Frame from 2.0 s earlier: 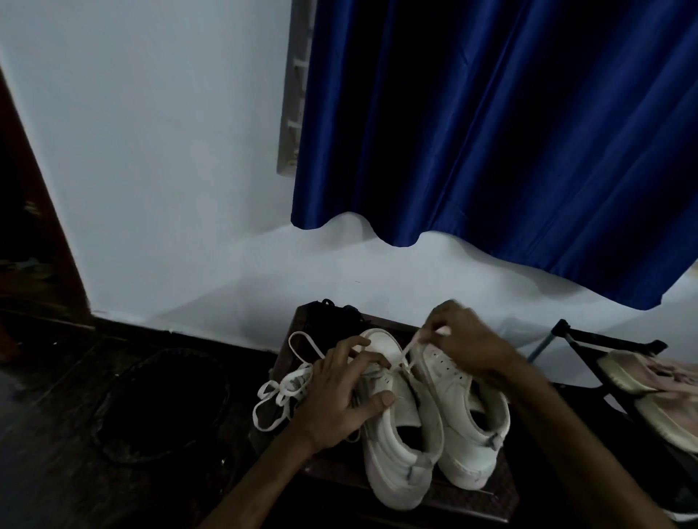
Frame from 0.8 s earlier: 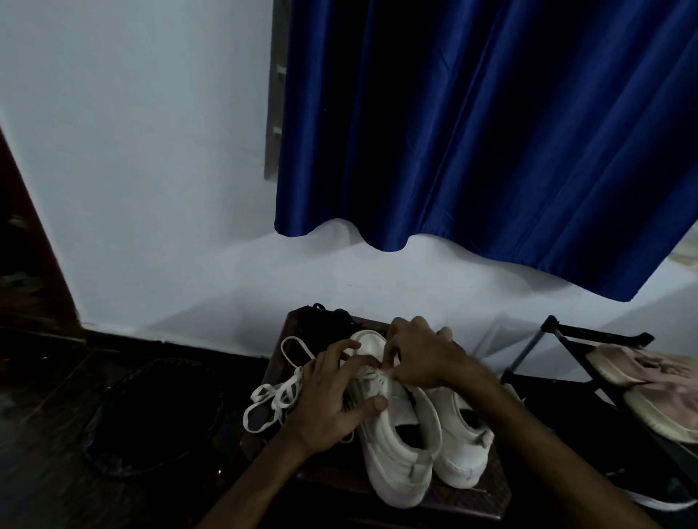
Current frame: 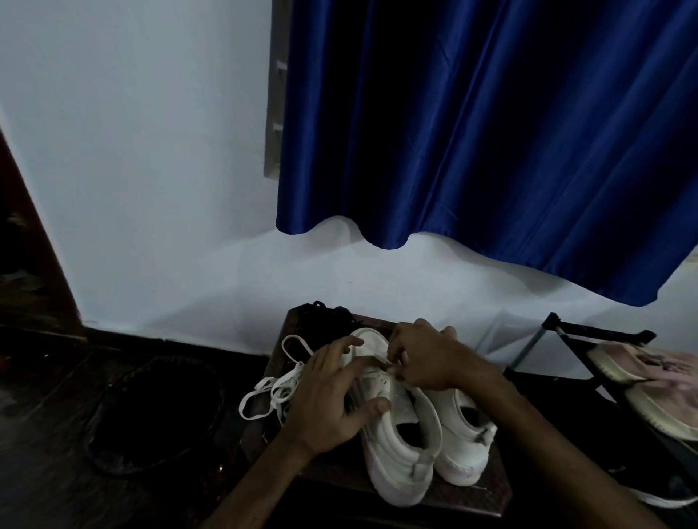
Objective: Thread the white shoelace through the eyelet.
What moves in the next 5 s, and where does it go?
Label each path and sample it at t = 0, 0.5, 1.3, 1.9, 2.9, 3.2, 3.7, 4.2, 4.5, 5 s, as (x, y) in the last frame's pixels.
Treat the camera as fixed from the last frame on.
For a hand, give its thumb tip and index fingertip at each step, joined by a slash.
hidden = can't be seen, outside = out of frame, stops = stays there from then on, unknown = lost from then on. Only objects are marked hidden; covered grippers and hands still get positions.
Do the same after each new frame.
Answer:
white sneaker: (395, 420) (395, 421) (394, 421) (394, 420) (384, 428) (385, 425) (377, 418) (376, 417) (379, 418) (385, 418)
white shoelace: (390, 368) (439, 357) (433, 333) (426, 348) (429, 359) (429, 360) (410, 363) (389, 363) (411, 367) (378, 366)
left hand: (390, 396)/(382, 361) (393, 401)/(381, 365) (393, 401)/(379, 362) (382, 389)/(378, 363) (393, 356)/(393, 361) (405, 354)/(401, 354) (395, 358)/(392, 362) (373, 337)/(367, 354) (411, 361)/(404, 359) (384, 330)/(386, 337)
right hand: (390, 369)/(390, 371) (470, 320)/(483, 315) (479, 301)/(473, 303) (433, 345)/(435, 338) (395, 434)/(396, 425) (414, 390)/(409, 374) (417, 381)/(417, 370) (419, 387)/(418, 378) (417, 387)/(413, 374) (400, 410)/(403, 387)

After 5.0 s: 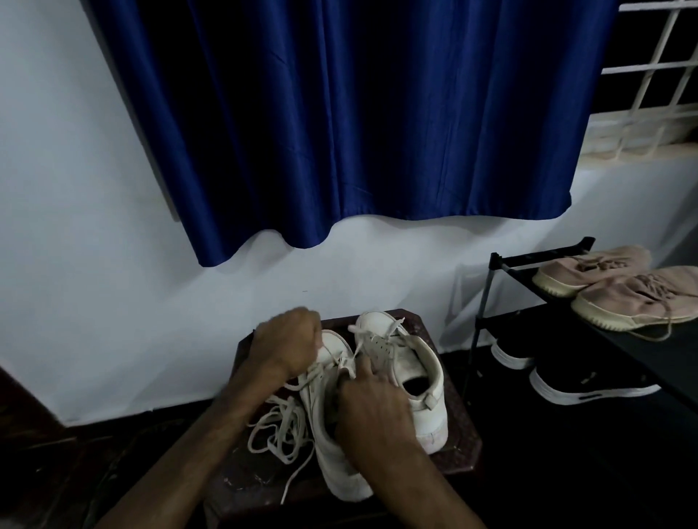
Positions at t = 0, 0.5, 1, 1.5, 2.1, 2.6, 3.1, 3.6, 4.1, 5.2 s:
white shoelace: (317, 370) (342, 358) (287, 356) (319, 370) (334, 366) (282, 380) (298, 382) (326, 368) (319, 368) (320, 369)
left hand: (313, 333)/(317, 338) (336, 356)/(344, 352) (252, 314)/(265, 304) (307, 333)/(318, 327) (335, 355)/(329, 354) (250, 329)/(249, 333) (286, 363)/(287, 360) (323, 386)/(317, 357) stops
right hand: (342, 406)/(344, 381) (351, 398)/(348, 412) (355, 444)/(352, 427) (353, 398)/(349, 388) (350, 387)/(345, 381) (357, 385)/(350, 382) (327, 353)/(325, 351) (335, 360)/(338, 364) (323, 367)/(318, 364) (328, 366)/(322, 366)

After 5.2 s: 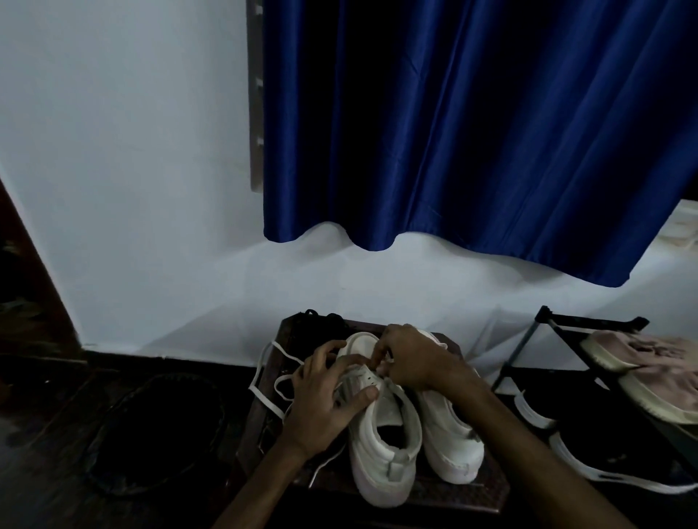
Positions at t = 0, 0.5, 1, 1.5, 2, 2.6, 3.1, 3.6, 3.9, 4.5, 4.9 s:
white shoelace: (369, 369) (393, 359) (368, 367) (378, 365) (372, 366) (371, 367) (429, 345) (394, 356) (394, 358) (354, 344) (390, 357)
left hand: (375, 386)/(368, 359) (377, 386)/(369, 358) (376, 384)/(368, 357) (378, 387)/(369, 359) (375, 385)/(367, 356) (377, 387)/(368, 360) (376, 387)/(366, 363) (383, 367)/(381, 371) (391, 367)/(392, 369) (335, 315)/(336, 308) (390, 358)/(387, 350)
right hand: (377, 368)/(371, 366) (406, 336)/(403, 331) (374, 359)/(375, 355) (380, 359)/(377, 353) (378, 346)/(376, 334) (375, 370)/(373, 368) (458, 296)/(457, 295) (389, 391)/(386, 392) (394, 383)/(388, 384) (395, 408)/(395, 371) (400, 405)/(399, 364)

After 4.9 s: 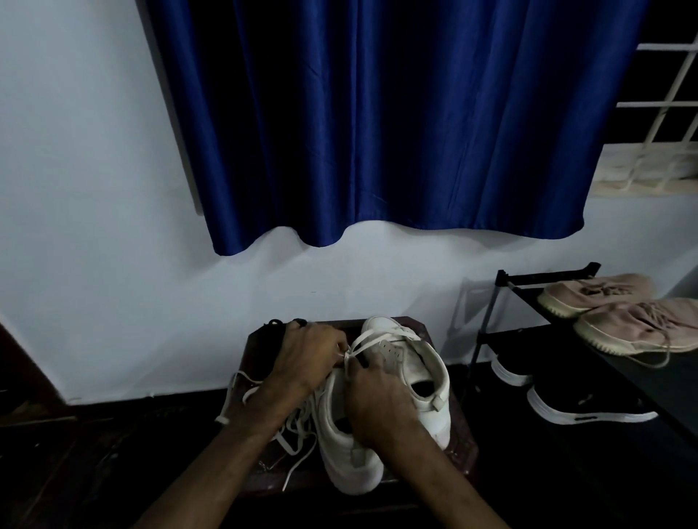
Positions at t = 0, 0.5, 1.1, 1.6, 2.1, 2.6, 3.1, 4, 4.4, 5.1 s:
white shoelace: (349, 349) (313, 361) (300, 334) (335, 360) (290, 365) (312, 365) (342, 322) (372, 312) (326, 341) (332, 340)
left hand: (348, 350)/(346, 343) (303, 324)/(306, 306) (244, 284)/(244, 284) (334, 340)/(336, 341) (279, 336)/(275, 335) (325, 372)/(314, 353) (329, 393)/(324, 374) (341, 410)/(342, 363) (342, 410)/(339, 360) (341, 411)/(343, 364)
right hand: (358, 393)/(355, 355) (357, 394)/(356, 364) (358, 407)/(361, 377) (358, 403)/(360, 369) (354, 387)/(356, 366) (319, 358)/(324, 360) (364, 290)/(365, 292) (409, 288)/(405, 282) (345, 354)/(342, 351) (345, 349)/(335, 344)

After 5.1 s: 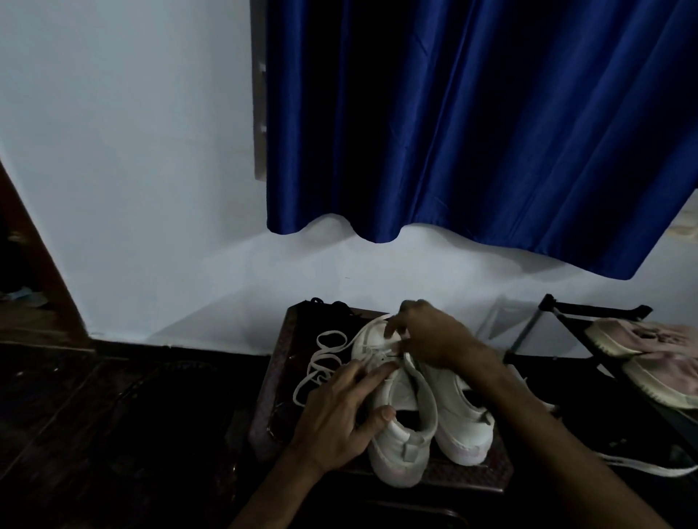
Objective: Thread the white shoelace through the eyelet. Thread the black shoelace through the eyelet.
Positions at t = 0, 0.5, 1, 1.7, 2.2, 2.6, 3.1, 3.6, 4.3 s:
white shoelace: (382, 330) (413, 324) (395, 319) (400, 317) (397, 317) (343, 301) (330, 358) (301, 383) (285, 401)
white shoelace: (318, 371) (318, 371) (318, 371) (318, 371) (318, 371) (318, 371) (318, 390) (296, 395) (285, 413)
left hand: (397, 404)/(398, 357) (398, 404)/(399, 359) (397, 404)/(399, 356) (397, 404)/(398, 355) (407, 398)/(399, 351) (274, 350)/(280, 338) (308, 357)/(320, 344) (287, 354)/(289, 340) (250, 357)/(278, 351)
right hand: (395, 342)/(384, 335) (447, 309)/(444, 299) (422, 317)/(417, 310) (419, 317)/(416, 317) (418, 315)/(410, 315) (361, 276)/(355, 276) (330, 403)/(341, 355) (311, 404)/(308, 381) (284, 416)/(285, 393)

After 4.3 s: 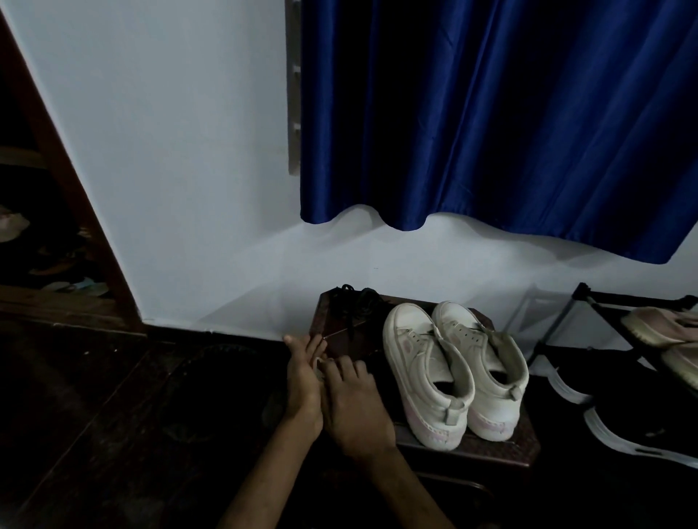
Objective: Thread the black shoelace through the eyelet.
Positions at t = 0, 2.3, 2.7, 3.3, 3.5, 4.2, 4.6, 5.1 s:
white sneaker: (428, 377) (428, 377) (428, 377) (428, 377) (421, 379) (420, 379) (373, 391) (372, 389)
white shoelace: (322, 373) hidden (198, 384) (222, 405) (222, 405) hidden hidden hidden
white shoelace: (323, 381) hidden (199, 385) (222, 405) (222, 405) hidden hidden hidden
black shoelace: (347, 299) (347, 299) (347, 299) (347, 299) (346, 297) (340, 247) (362, 258) (405, 260)

